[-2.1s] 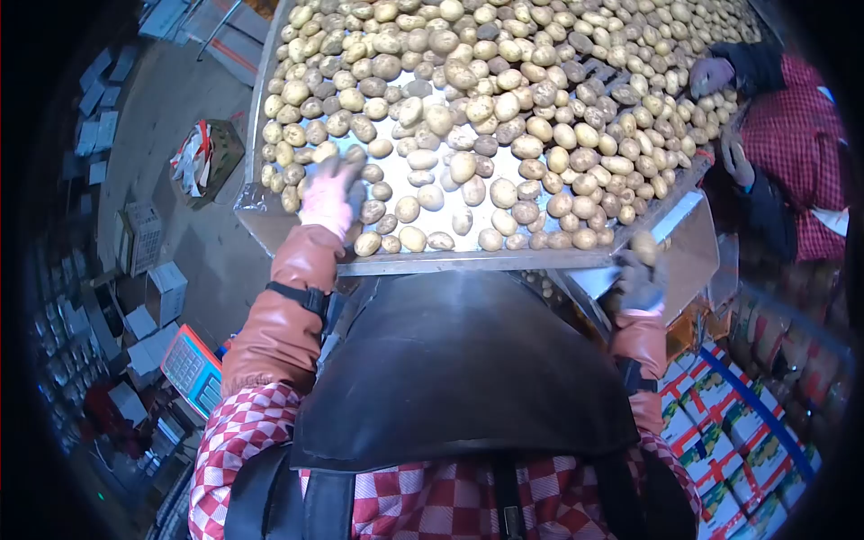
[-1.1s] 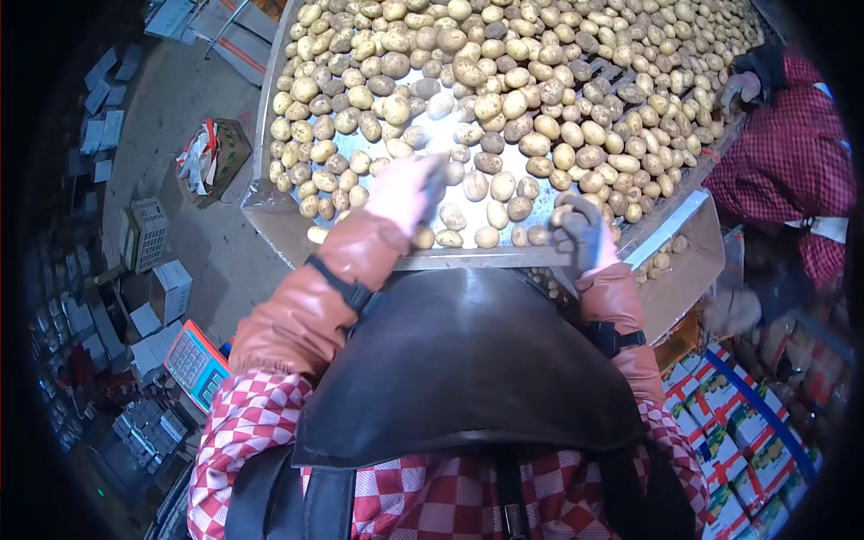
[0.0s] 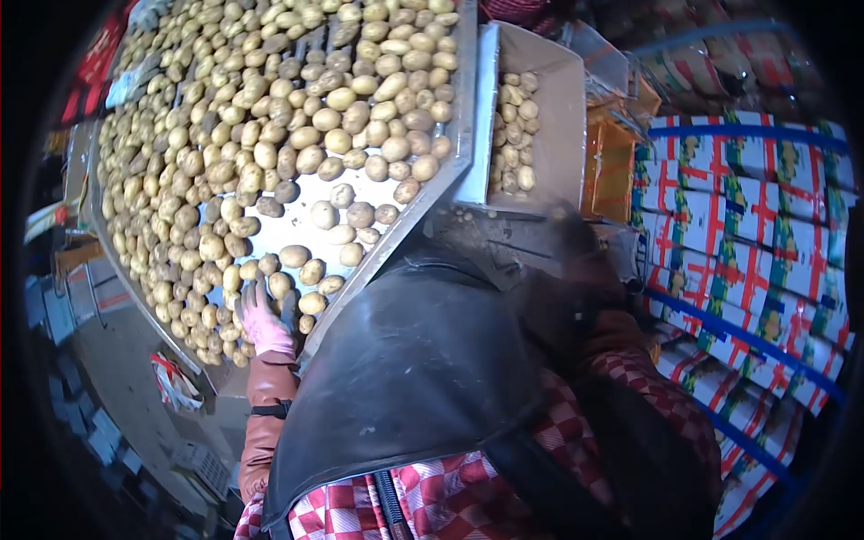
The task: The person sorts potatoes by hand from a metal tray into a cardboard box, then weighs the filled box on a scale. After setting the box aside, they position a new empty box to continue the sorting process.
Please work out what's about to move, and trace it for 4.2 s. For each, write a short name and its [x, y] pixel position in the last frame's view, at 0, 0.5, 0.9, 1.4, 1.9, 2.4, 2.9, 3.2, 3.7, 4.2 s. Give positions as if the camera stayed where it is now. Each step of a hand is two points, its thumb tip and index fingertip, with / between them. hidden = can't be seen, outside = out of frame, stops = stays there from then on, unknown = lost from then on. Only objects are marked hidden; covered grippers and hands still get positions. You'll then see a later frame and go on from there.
oval yellow potato: hidden hidden hidden hidden hidden hidden [242, 276] [265, 284] [251, 283] [280, 286]
left hand: [294, 296]/[264, 275] [276, 265]/[253, 248] [282, 314]/[267, 298] [201, 293]/[185, 292] [173, 305]/[165, 306] [194, 297]/[194, 284] [249, 278]/[240, 259] [278, 286]/[273, 268] [265, 281]/[249, 255] [292, 285]/[277, 265]
right hand: [555, 209]/[549, 210] [537, 160]/[538, 140] [304, 212]/[302, 198] [314, 255]/[278, 234] [281, 245]/[269, 239] [274, 237]/[263, 228] [243, 263]/[255, 258] [270, 293]/[264, 280] [247, 252]/[254, 266] [297, 262]/[299, 263]

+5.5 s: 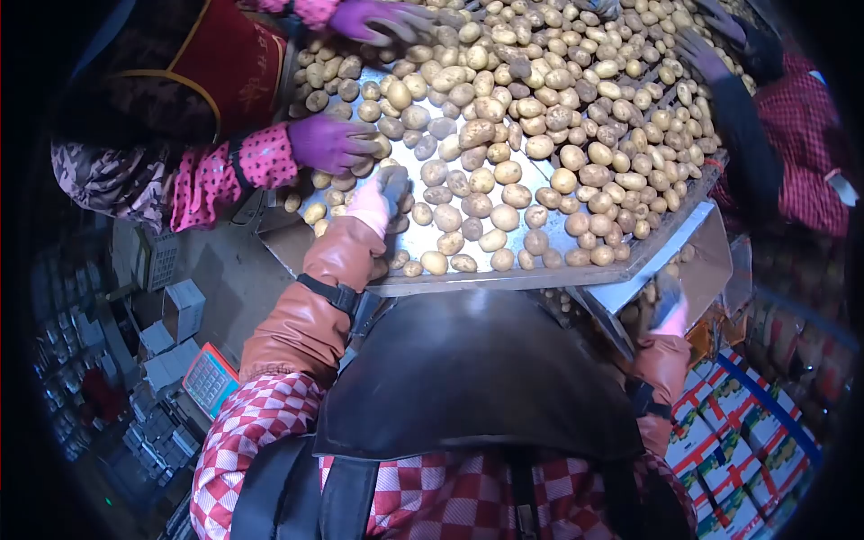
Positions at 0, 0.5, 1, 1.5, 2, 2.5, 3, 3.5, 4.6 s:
handful of small potatoes: hidden hidden hidden hidden hidden hidden hidden [518, 179] [540, 270]
left hand: [411, 172]/[410, 170] [483, 217]/[489, 187] [456, 231]/[458, 199] [414, 246]/[406, 212] [406, 161]/[401, 145] [406, 154]/[399, 144] [387, 209]/[384, 203] [397, 192]/[391, 191] [543, 247]/[557, 224]
right hand: [657, 278]/[658, 273] [586, 229]/[575, 222] [542, 224]/[555, 199] [458, 150]/[445, 124] [548, 180]/[512, 166] [663, 258]/[672, 245] [526, 151]/[515, 136] [517, 163]/[508, 154] [555, 250]/[526, 250]

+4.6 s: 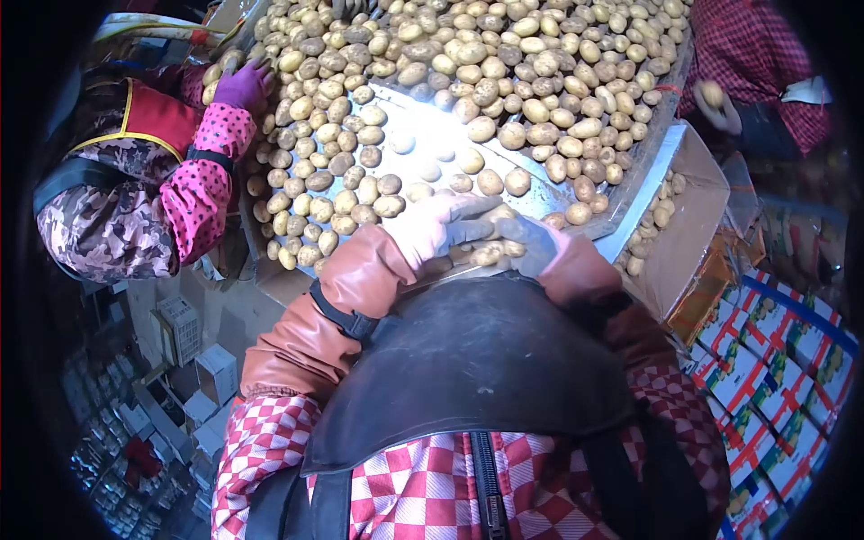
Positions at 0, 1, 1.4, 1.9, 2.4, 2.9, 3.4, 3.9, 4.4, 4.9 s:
handful of small potatoes: [497, 248] [643, 264] [673, 309] hidden hidden hidden hidden hidden hidden hidden
round yellow potato: hidden hidden hidden [580, 175] [644, 242] hidden hidden hidden hidden hidden
left hand: [492, 225]/[504, 198] [540, 143]/[550, 129] [544, 162]/[540, 150] [589, 190]/[589, 164] [560, 227]/[588, 191] [426, 237]/[425, 209] [378, 248]/[368, 235] [335, 236]/[329, 220] [325, 190]/[320, 181] [406, 192]/[395, 178]
right hand: [503, 225]/[479, 232] [669, 263]/[649, 245] [669, 305]/[679, 294] [668, 323]/[665, 309] [662, 246]/[643, 228] [685, 218]/[668, 197] [502, 152]/[499, 140] [441, 210]/[428, 181] [455, 168]/[451, 159] [425, 189]/[415, 186]

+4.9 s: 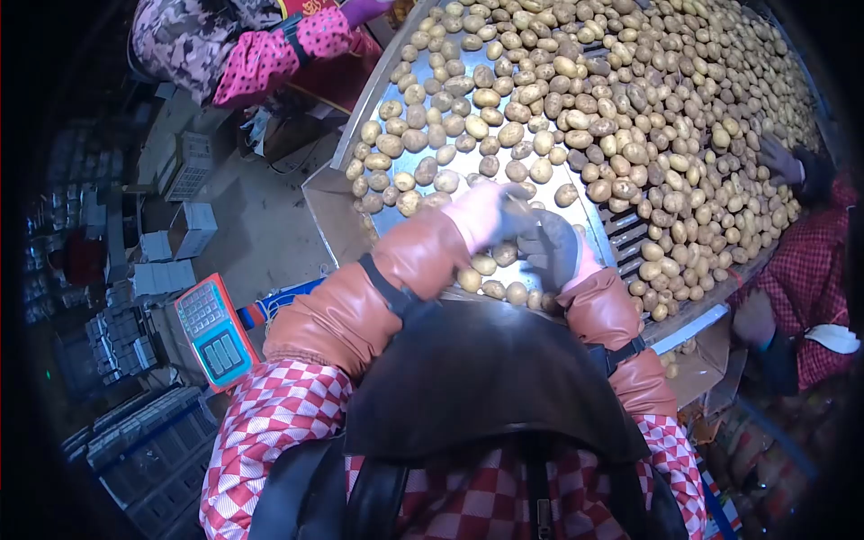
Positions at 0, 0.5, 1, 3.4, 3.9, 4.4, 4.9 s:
left hand: [532, 222]/[524, 201] [518, 253]/[521, 238] [515, 228]/[502, 200] [566, 261]/[587, 227] [541, 269]/[571, 238] [483, 248]/[489, 220] [447, 234]/[440, 218]
right hand: [545, 231]/[534, 220] [516, 256]/[517, 249] [557, 270]/[556, 262] [668, 358]/[673, 341] [634, 461]/[640, 461] [644, 313]/[635, 309] [563, 181]/[561, 172]

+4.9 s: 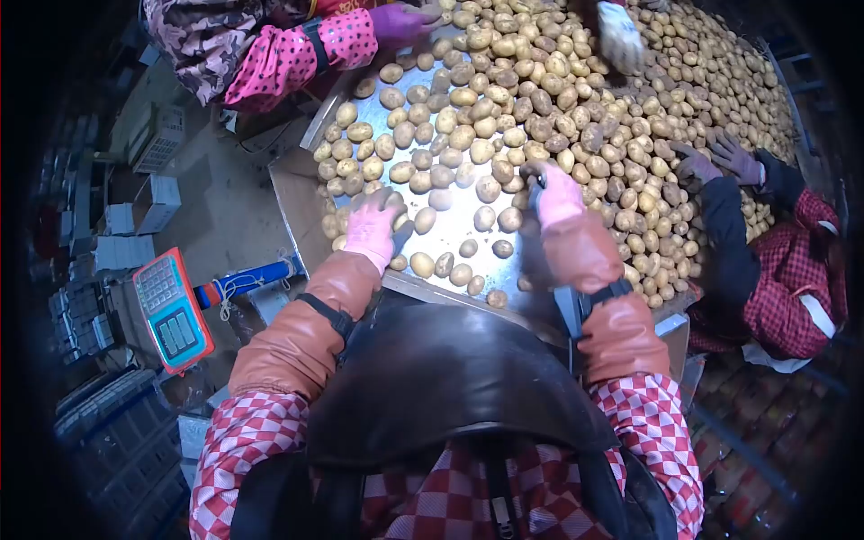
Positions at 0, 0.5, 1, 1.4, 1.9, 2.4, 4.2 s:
left hand: [413, 225]/[408, 209] [502, 158]/[514, 151] [532, 159]/[524, 157] [538, 223]/[536, 230] [531, 250]/[527, 251] [595, 236]/[610, 228] [594, 299]/[585, 306]
right hand: [533, 182]/[531, 173] [526, 197]/[533, 191] [575, 219]/[565, 196] [600, 238]/[583, 222] [639, 281]/[633, 274] [657, 305]/[657, 290] [630, 437]/[637, 435]

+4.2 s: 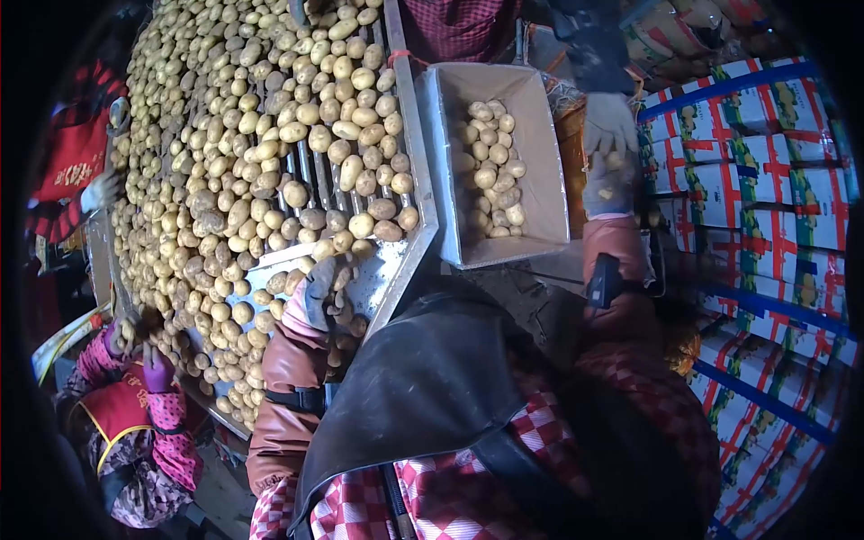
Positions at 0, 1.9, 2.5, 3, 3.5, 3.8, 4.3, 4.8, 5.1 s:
left hand: [335, 262]/[355, 260] [308, 397]/[292, 385] [279, 386]/[272, 374] [291, 387]/[276, 385] [288, 387]/[274, 384] [309, 372]/[295, 353] [226, 328]/[210, 331] [283, 365]/[268, 359] [277, 389]/[267, 388]
right hand: [597, 165]/[597, 155] [346, 249]/[338, 218] [333, 277]/[324, 268] [354, 272]/[345, 239] [293, 296]/[283, 283] [294, 299]/[291, 286] [288, 298]/[293, 307] [266, 317]/[270, 311] [243, 244]/[227, 222]

